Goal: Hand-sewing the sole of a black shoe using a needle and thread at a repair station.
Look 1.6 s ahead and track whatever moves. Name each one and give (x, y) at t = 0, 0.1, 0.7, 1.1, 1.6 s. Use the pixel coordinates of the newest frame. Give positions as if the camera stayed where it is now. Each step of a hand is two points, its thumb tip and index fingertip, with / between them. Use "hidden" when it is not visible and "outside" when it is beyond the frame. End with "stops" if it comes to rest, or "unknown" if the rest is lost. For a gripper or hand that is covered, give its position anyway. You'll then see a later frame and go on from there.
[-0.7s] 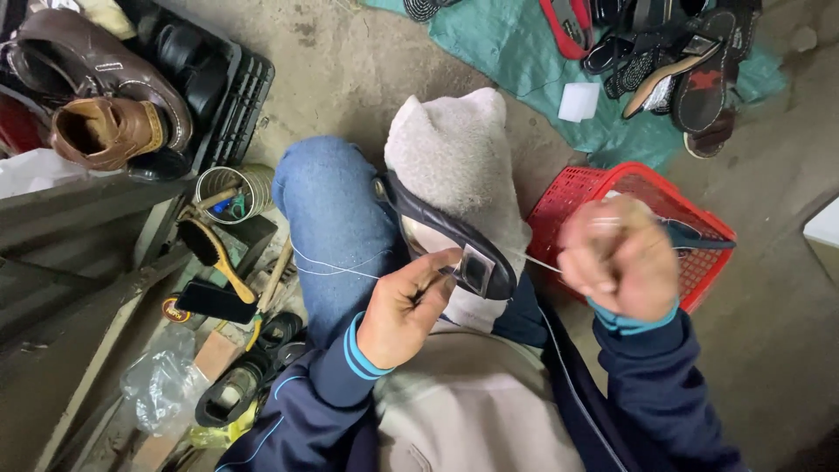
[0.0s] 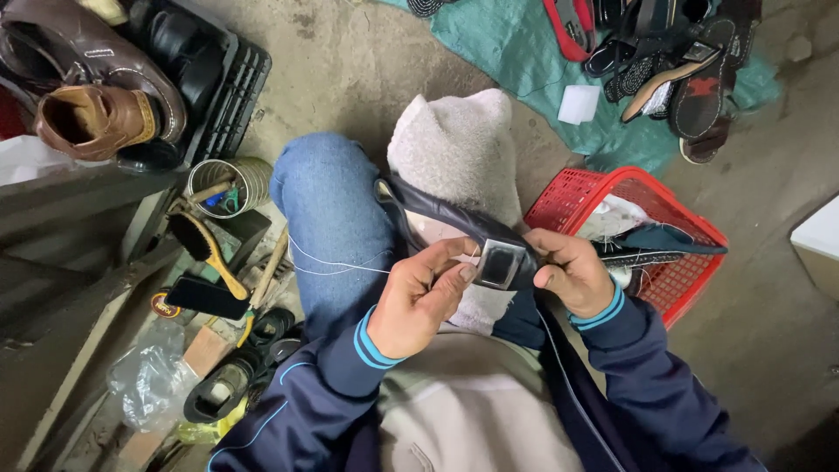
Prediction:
sewing awl needle: (446, 271) (446, 271) (440, 278) (334, 242) (459, 241)
white thread: (338, 267) (338, 267) (328, 274) (388, 240) (406, 208)
left hand: (467, 269)/(482, 257) (465, 268)/(481, 257) (467, 273)/(475, 240) (337, 258)/(339, 225) (441, 262)/(461, 251)
right hand: (534, 272)/(513, 251) (531, 276)/(518, 260) (557, 225)/(529, 199) (569, 205)/(534, 192) (568, 207)/(532, 195)

